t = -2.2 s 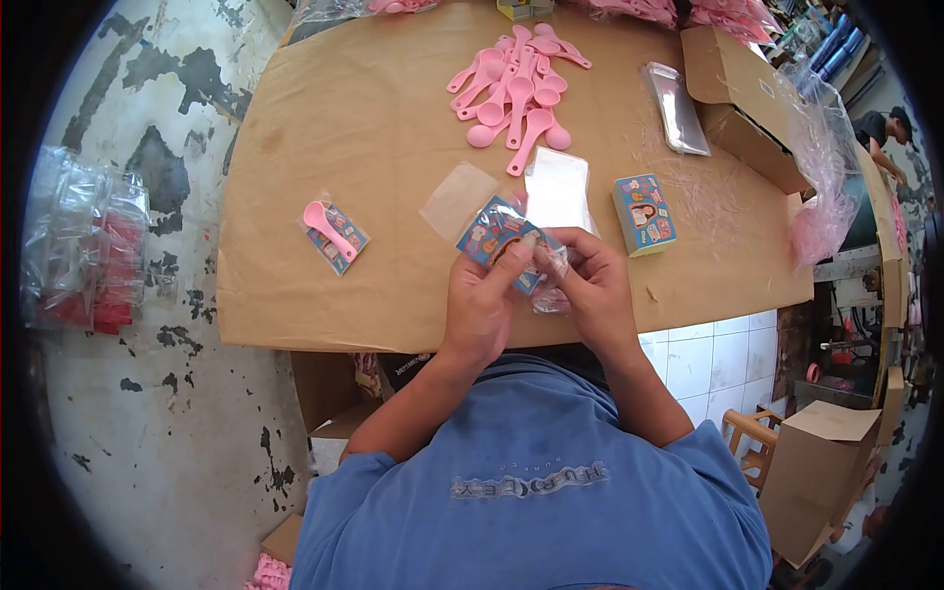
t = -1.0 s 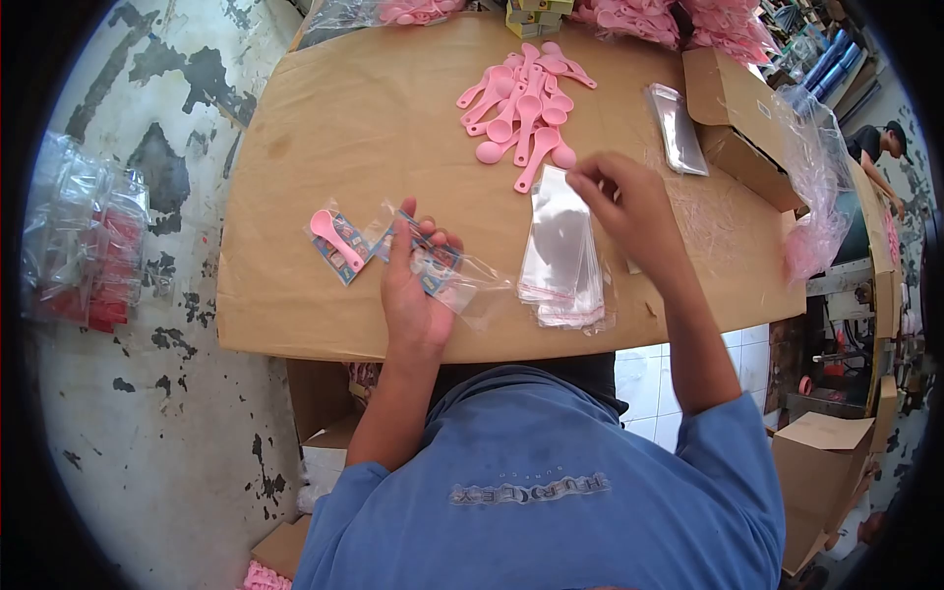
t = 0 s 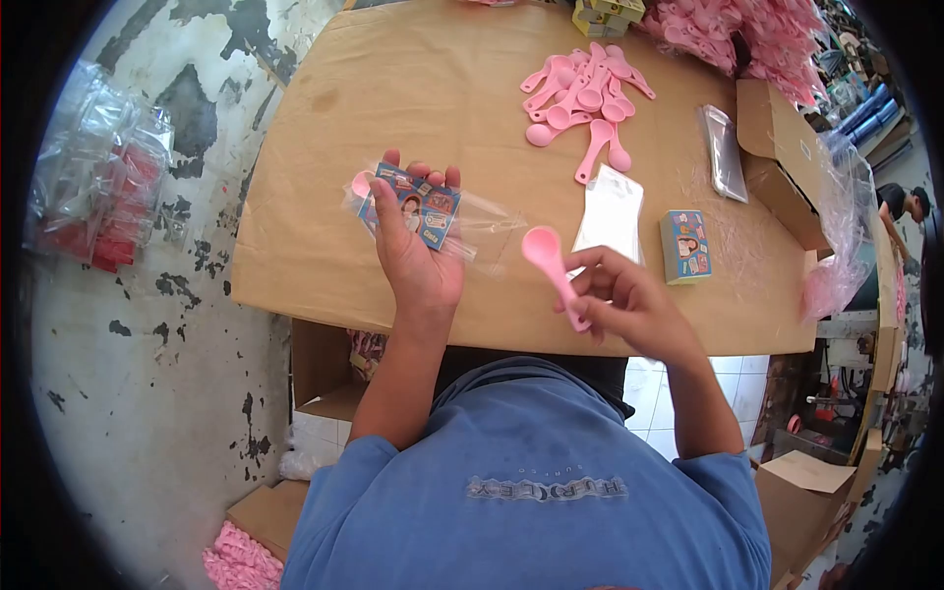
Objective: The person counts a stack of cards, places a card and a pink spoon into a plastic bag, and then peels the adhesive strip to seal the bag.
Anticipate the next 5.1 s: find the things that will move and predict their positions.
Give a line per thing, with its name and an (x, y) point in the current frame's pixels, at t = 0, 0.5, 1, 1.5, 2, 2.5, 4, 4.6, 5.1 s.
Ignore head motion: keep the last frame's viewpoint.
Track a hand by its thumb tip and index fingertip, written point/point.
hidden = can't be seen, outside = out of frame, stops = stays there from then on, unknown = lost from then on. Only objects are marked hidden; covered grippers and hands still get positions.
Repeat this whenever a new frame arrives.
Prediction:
blue picture card: (409, 206) (515, 221) (513, 233) (543, 265) (564, 282) (564, 301) (578, 293) (567, 283) (381, 174)
clear plastic bag: (431, 215) (537, 243) (520, 246) (568, 296) (566, 261) (571, 283) (579, 287) (567, 283) (381, 171)
pink plastic spoon: (555, 273) (537, 245) (506, 217) (551, 251) (569, 247) hidden hidden (555, 268) (368, 179)
left hand: (371, 182)/(393, 154) (494, 188)/(522, 165) (502, 193)/(527, 178) (528, 208)/(570, 204) (576, 253)/(569, 207) (580, 284)/(575, 220) (548, 266)/(556, 256) (555, 283)/(556, 254) (370, 214)/(357, 200)
right hand: (579, 300)/(562, 271) (590, 281)/(598, 249) (589, 326)/(587, 313) (583, 276)/(568, 252) (600, 259)/(626, 217) (606, 236)/(613, 218) (616, 257)/(605, 252) (592, 278)/(607, 231) (622, 259)/(625, 238)

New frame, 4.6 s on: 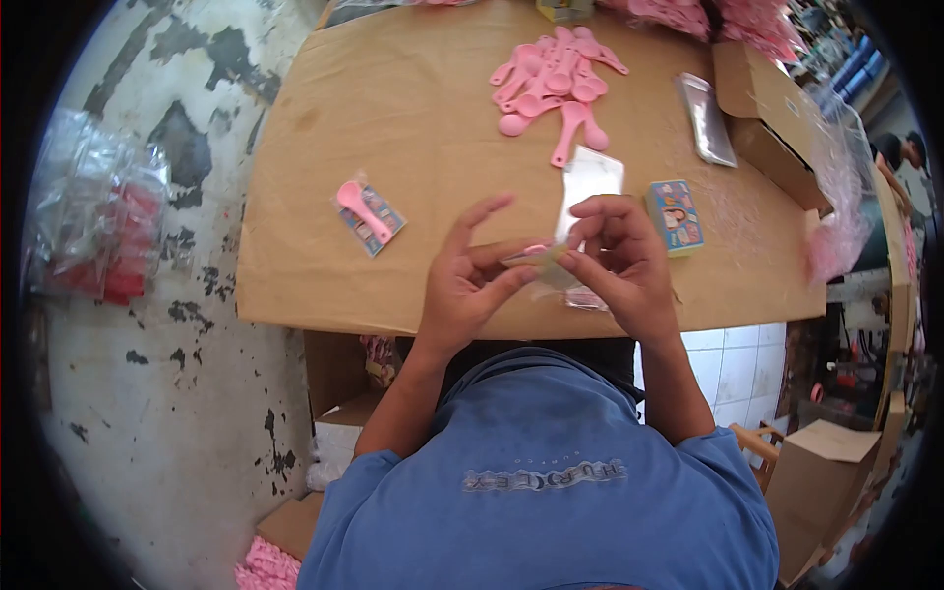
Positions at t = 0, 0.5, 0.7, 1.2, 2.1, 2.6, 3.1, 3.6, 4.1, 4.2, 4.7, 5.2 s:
blue picture card: (541, 265) (354, 184) (357, 198) (331, 205) (349, 191) stops
clear plastic bag: (541, 265) (354, 181) (357, 195) (331, 205) (350, 189) stops
pink plastic spoon: (531, 252) (345, 190) (350, 201) (349, 196) (348, 187) stops
blue picture card: (677, 214) (677, 214) (677, 214) (677, 214) (677, 214) (677, 214) (683, 207) (607, 235) (611, 229) (596, 230) (568, 234) (542, 212)
clear plastic bag: hidden hidden hidden hidden (482, 242) (543, 242) (536, 237) (530, 202) (531, 193) (536, 197) (544, 223) (527, 199)
left hand: (529, 266)/(528, 238) (347, 221)/(333, 209) (351, 233)/(337, 217) (330, 221)/(290, 205) (482, 228)/(509, 227) (556, 242)/(553, 218) (547, 244)/(551, 226) (531, 188)/(536, 169) (532, 184)/(536, 161) (545, 186)/(548, 168) (548, 207)/(550, 187) (561, 219)/(555, 184)
right hand: (565, 257)/(575, 209) (599, 237)/(599, 215) (608, 239)/(609, 222) (585, 252)/(583, 237) (600, 242)/(605, 234) (698, 220)/(719, 213) (693, 216)/(701, 223) (629, 241)/(619, 240) (630, 238)/(623, 234) (619, 238)/(611, 234) (599, 245)/(590, 237) (579, 222)/(571, 214)

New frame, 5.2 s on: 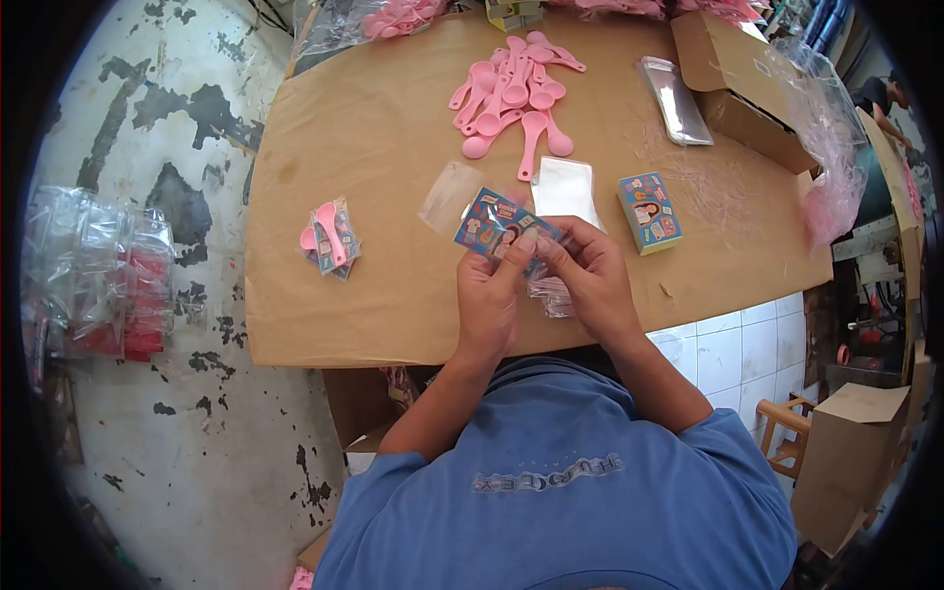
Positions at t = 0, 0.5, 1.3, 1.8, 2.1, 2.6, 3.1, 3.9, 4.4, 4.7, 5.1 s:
blue picture card: (506, 233) (497, 258) (408, 262) (432, 284) (397, 267) (423, 254) (477, 270) (507, 309) (548, 303) (535, 310) (511, 324)
clear plastic bag: (487, 224) (507, 262) (430, 265) (449, 286) (423, 271) (439, 262) (483, 272) (519, 321) (543, 287) (529, 284) (509, 301)
pink plastic spoon: (529, 143) (529, 143) (529, 143) (520, 130) (523, 154) (459, 276) (468, 263) (505, 302) (556, 268) hidden hidden
left hand: (523, 237)/(516, 203) (476, 238)/(445, 176) (378, 235)/(388, 216) (407, 262)/(425, 240) (356, 256)/(372, 231) (380, 238)/(404, 209) (438, 242)/(468, 220) (485, 277)/(526, 247) (519, 306)/(527, 252) (534, 299)/(535, 260) (508, 294)/(501, 251)
right hand: (537, 239)/(533, 231) (527, 272)/(535, 272) (547, 189)/(561, 188) (517, 149)/(531, 149) (520, 169)/(525, 172) (508, 300)/(497, 274) (511, 289)/(536, 265) (554, 328)/(525, 325) (573, 309)/(571, 253) (548, 311)/(561, 228) (542, 289)/(564, 225)

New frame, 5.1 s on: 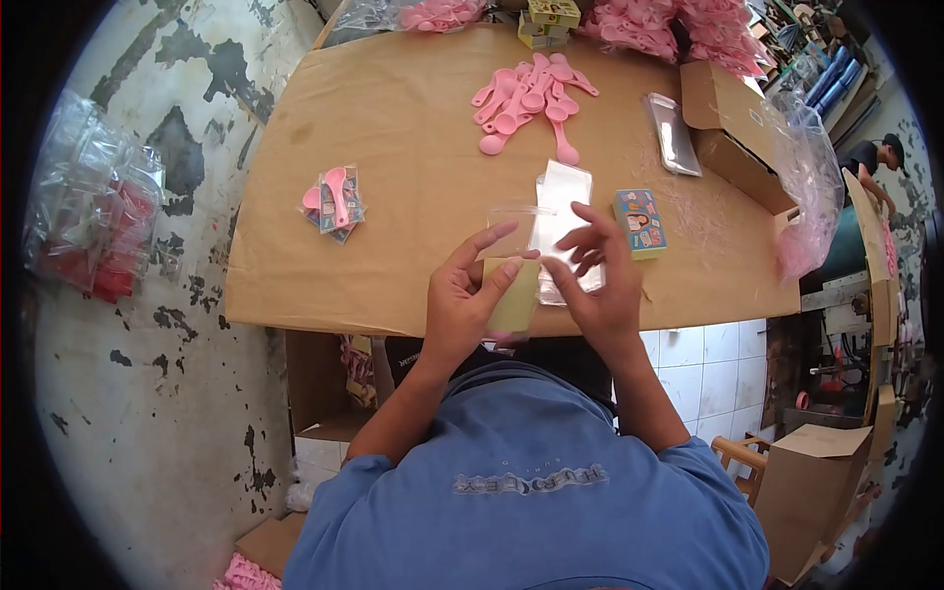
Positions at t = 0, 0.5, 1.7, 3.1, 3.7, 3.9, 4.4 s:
blue picture card: (510, 296) (525, 298) (518, 285) (334, 157) stops
clear plastic bag: (510, 276) (526, 277) (516, 280) (333, 156) stops
blue picture card: (640, 220) (640, 220) (640, 220) (640, 220) (641, 216) (662, 205) (653, 195)
clear plastic bag: hidden hidden hidden (495, 257) (496, 255) (492, 257) (487, 222)
left hand: (518, 262)/(513, 225) (537, 258)/(525, 203) (492, 243)/(497, 236) (504, 236)/(516, 250) (498, 236)/(505, 230) (494, 234)/(506, 231) (496, 226)/(495, 202)
right hand: (548, 262)/(577, 207) (550, 210)/(550, 191) (548, 236)/(541, 235) (570, 249)/(576, 244) (650, 215)/(661, 226) (660, 210)/(662, 225) (660, 208)/(654, 202)

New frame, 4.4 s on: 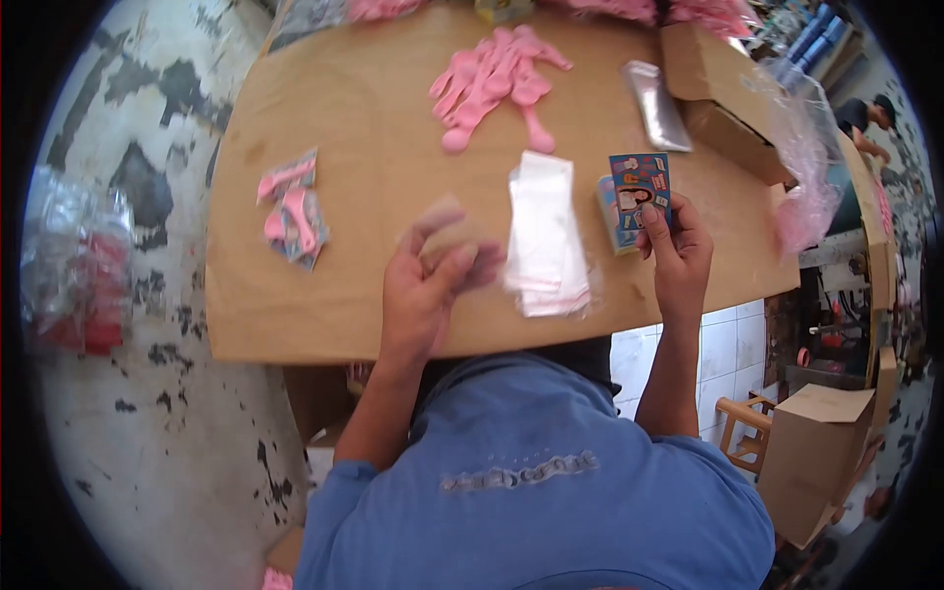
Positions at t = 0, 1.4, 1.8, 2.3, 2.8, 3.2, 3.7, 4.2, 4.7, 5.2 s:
blue picture card: (642, 190) (499, 264) (467, 243) (461, 263) (448, 256) (363, 266) (402, 295) (397, 298) stops
clear plastic bag: (454, 243) (471, 249) (459, 242) (470, 258) (451, 249) (384, 272) (413, 300) (404, 300) stops
pile of pink spoons: (494, 81) (494, 81) (494, 81) (494, 81) (494, 81) (494, 81) (491, 80) (458, 116) stops
left hand: (463, 249)/(462, 217) (468, 244)/(466, 209) (491, 252)/(482, 212) (448, 235)/(424, 172) (448, 232)/(461, 186) (347, 233)/(362, 208) (378, 265)/(405, 241) (367, 267)/(397, 242) stops
right hand: (651, 206)/(644, 197) (519, 270)/(513, 265) (513, 254)/(511, 247) (510, 270)/(508, 263) (492, 275)/(508, 248) (546, 217)/(547, 208) (512, 44)/(521, 29) (473, 58)/(478, 42) (434, 78)/(427, 70) (441, 74)/(443, 48)

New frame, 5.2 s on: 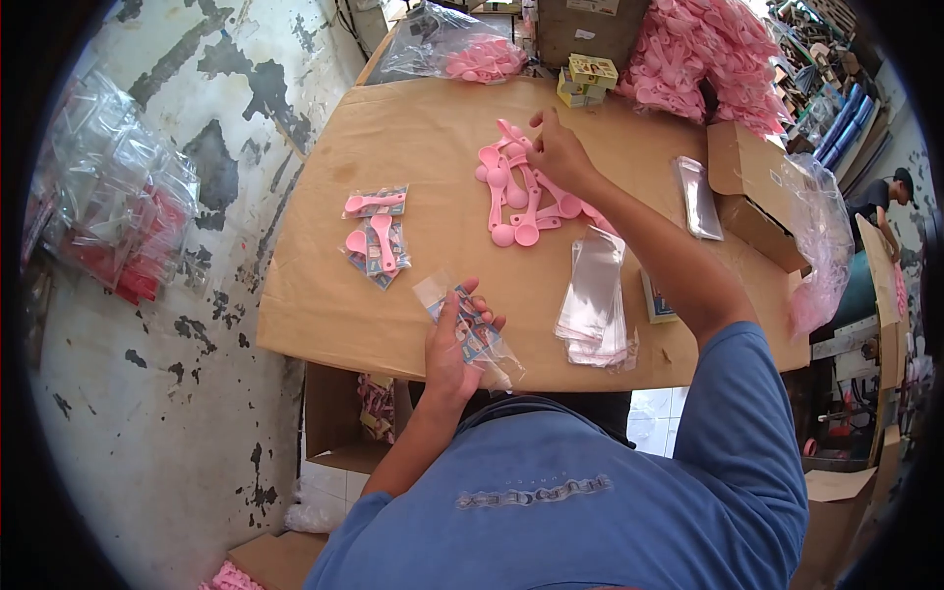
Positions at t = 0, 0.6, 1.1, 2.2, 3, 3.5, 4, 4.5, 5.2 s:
blue picture card: (468, 326) (450, 268) (515, 275) (506, 287) (546, 315) (539, 341) (557, 349) (524, 327) (543, 327)
clear plastic bag: (470, 332) (469, 280) (527, 290) (513, 292) (547, 295) (544, 320) (560, 331) (524, 315) (544, 320)
pink plastic spoon: (516, 136) (553, 326) (530, 292) (503, 272) (550, 281) (528, 376) (526, 367) (524, 357) (542, 360)
left hand: (448, 292)/(473, 281) (404, 247)/(434, 221) (477, 246)/(511, 227) (502, 258)/(522, 245) (515, 286)/(531, 263) (544, 312)/(533, 270) (562, 328)/(552, 274) (522, 299)/(526, 284) (523, 303)/(526, 292)
right hand: (529, 147)/(534, 125) (575, 350)/(566, 340) (569, 325)/(570, 314) (555, 343)/(562, 310) (559, 300)/(565, 265) (566, 290)/(572, 266) (573, 281)/(580, 267) (627, 285)/(616, 273) (566, 297)/(557, 293)

